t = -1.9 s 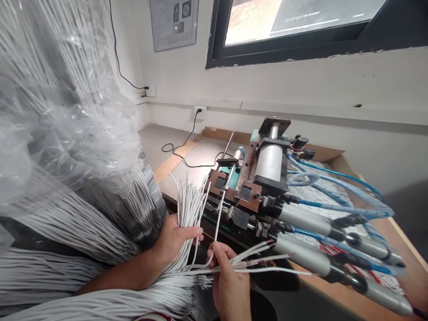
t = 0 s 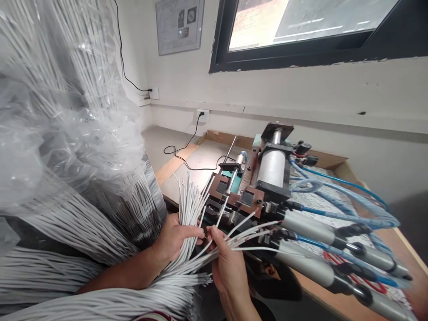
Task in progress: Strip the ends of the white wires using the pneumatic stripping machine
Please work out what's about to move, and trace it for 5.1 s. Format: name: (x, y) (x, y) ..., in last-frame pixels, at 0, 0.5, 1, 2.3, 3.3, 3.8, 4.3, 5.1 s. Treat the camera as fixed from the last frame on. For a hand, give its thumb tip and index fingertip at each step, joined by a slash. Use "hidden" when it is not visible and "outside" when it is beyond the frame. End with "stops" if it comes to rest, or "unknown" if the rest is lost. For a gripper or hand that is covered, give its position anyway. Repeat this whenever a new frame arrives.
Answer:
small bunch of stripped white wires: (234, 241) (226, 244) (207, 265) (217, 230) (230, 236) (229, 232) (237, 243) (235, 258)
left hand: (204, 231)/(201, 226) (202, 225)/(197, 224) (199, 224)/(196, 220) (201, 231)/(197, 227) (202, 226)/(201, 228) (204, 230)/(204, 223) (198, 228)/(196, 228) (195, 239)/(194, 236)
right hand: (213, 227)/(211, 229) (202, 242)/(200, 246) (186, 272)/(187, 261) (218, 224)/(211, 222) (216, 226)/(212, 227) (213, 219)/(204, 218) (215, 229)/(210, 232) (210, 237)/(206, 240)

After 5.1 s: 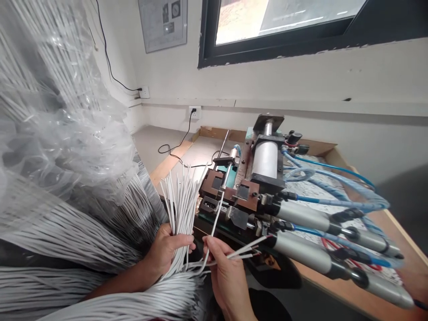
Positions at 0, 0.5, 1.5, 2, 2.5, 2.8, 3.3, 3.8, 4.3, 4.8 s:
bundle of white wires: (182, 218) (186, 223) (183, 217) (184, 216) (183, 215) (183, 215) (183, 211) (190, 216) (182, 211) (185, 204)
small bunch of stripped white wires: (234, 254) (227, 240) (234, 241) (233, 229) (235, 238) (234, 230) (237, 238) (231, 229) (237, 237) (241, 231)
left hand: (193, 239)/(192, 236) (197, 246)/(196, 242) (196, 234)/(195, 234) (199, 234)/(197, 231) (196, 231)/(195, 229) (198, 231)/(195, 228) (196, 226)/(195, 228) (202, 236)/(203, 235) (195, 225)/(195, 223) (198, 216)/(198, 215)
right hand: (208, 236)/(204, 238) (202, 230)/(197, 232) (211, 228)/(207, 227) (212, 221)/(205, 221) (213, 227)/(212, 232) (211, 221)/(210, 225) (215, 223)/(212, 225) (205, 224)/(199, 224) (214, 226)/(209, 231) (216, 219)/(214, 221)

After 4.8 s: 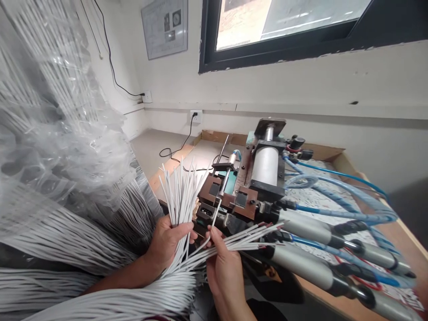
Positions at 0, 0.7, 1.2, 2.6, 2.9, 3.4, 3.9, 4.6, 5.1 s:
bundle of white wires: (181, 210) (189, 221) (189, 224) (173, 218) (173, 220) (187, 237) (177, 230) (171, 201) (187, 210)
small bunch of stripped white wires: (236, 241) (230, 243) (236, 251) (241, 273) (230, 275) (206, 275) (237, 300) (237, 245) (237, 252)
left hand: (193, 224)/(194, 222) (201, 242)/(203, 239) (201, 245)/(201, 244) (191, 237)/(186, 232) (191, 236)/(191, 235) (200, 263)/(197, 262) (193, 251)/(189, 250) (191, 214)/(186, 212) (205, 227)/(197, 225)
right hand: (212, 228)/(210, 229) (203, 233)/(200, 228) (208, 240)/(205, 241) (206, 267)/(202, 262) (201, 277)/(197, 275) (193, 279)/(185, 288) (201, 286)/(199, 283) (212, 226)/(213, 227) (202, 242)/(198, 241)

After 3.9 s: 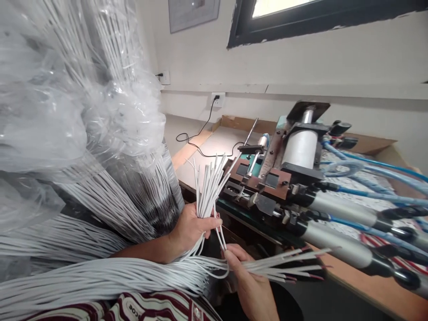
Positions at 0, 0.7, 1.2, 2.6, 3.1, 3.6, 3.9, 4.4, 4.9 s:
bundle of white wires: (206, 202) (202, 174) (217, 183) (212, 178) (216, 193) (220, 223) (226, 235) (216, 222) (214, 217)
small bunch of stripped white wires: (264, 266) (268, 219) (269, 224) (271, 222) (267, 247) (271, 258) (287, 279) (307, 310) (276, 298)
left hand: (223, 220)/(217, 219) (224, 185)/(217, 185) (237, 200)/(226, 198) (230, 193)/(224, 193) (238, 213)/(230, 211) (234, 256)/(229, 249) (240, 274)/(231, 265) (235, 252)/(228, 244) (235, 244)/(231, 234)
right hand: (227, 251)/(223, 250) (242, 200)/(240, 203) (232, 213)/(225, 213) (238, 206)/(231, 215) (230, 230)/(225, 236) (237, 245)/(240, 259) (250, 262)/(258, 287) (376, 301)/(367, 304) (278, 286)/(272, 272)

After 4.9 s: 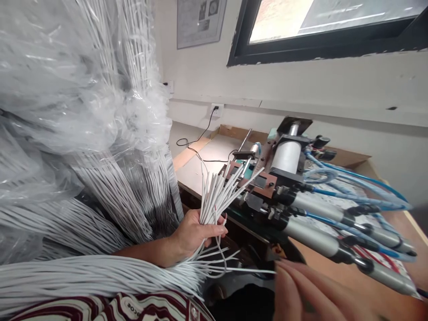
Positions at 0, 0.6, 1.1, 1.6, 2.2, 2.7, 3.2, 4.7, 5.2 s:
bundle of white wires: (210, 209) (204, 197) (204, 185) (206, 171) (209, 187) (206, 187) (210, 181) stops
small bunch of stripped white wires: (257, 270) (217, 236) (232, 211) (236, 194) (233, 199) (231, 202) (235, 199) (255, 221) (258, 214)
left hand: (227, 230)/(224, 223) (216, 212)/(214, 218) (217, 191)/(214, 200) (222, 181)/(220, 187) (220, 196)/(218, 200) (220, 196)/(218, 196) (223, 190)/(220, 193) (220, 197)/(219, 198) (221, 195)/(219, 195)
right hand: (260, 262)/(255, 250) (218, 243)/(213, 246) (232, 216)/(226, 214) (237, 193)/(229, 197) unknown

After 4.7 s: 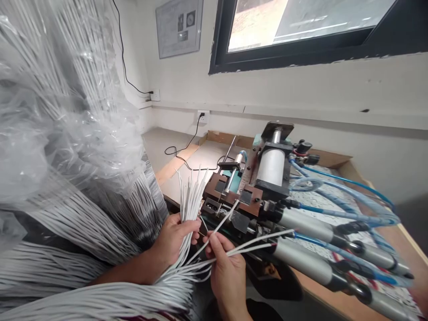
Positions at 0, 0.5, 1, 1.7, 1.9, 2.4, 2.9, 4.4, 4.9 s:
small bunch of stripped white wires: (239, 249) (242, 241) (236, 242) (237, 234) (231, 230) (237, 243) (235, 245) (240, 236) (239, 249)
left hand: (201, 222)/(201, 223) (202, 220)/(201, 219) (203, 223)/(202, 221) (206, 227)/(203, 224) (208, 235)/(208, 228) (202, 229)/(202, 227) (202, 230)/(201, 230) (206, 220)/(203, 220) (201, 227)/(199, 227)
right hand: (211, 235)/(208, 233) (216, 226)/(214, 228) (212, 224)/(208, 224) (215, 220)/(208, 221) (208, 219)/(201, 221) (213, 230)/(211, 234) (211, 228)/(207, 228) (215, 223)/(214, 226) (211, 235)/(206, 239)

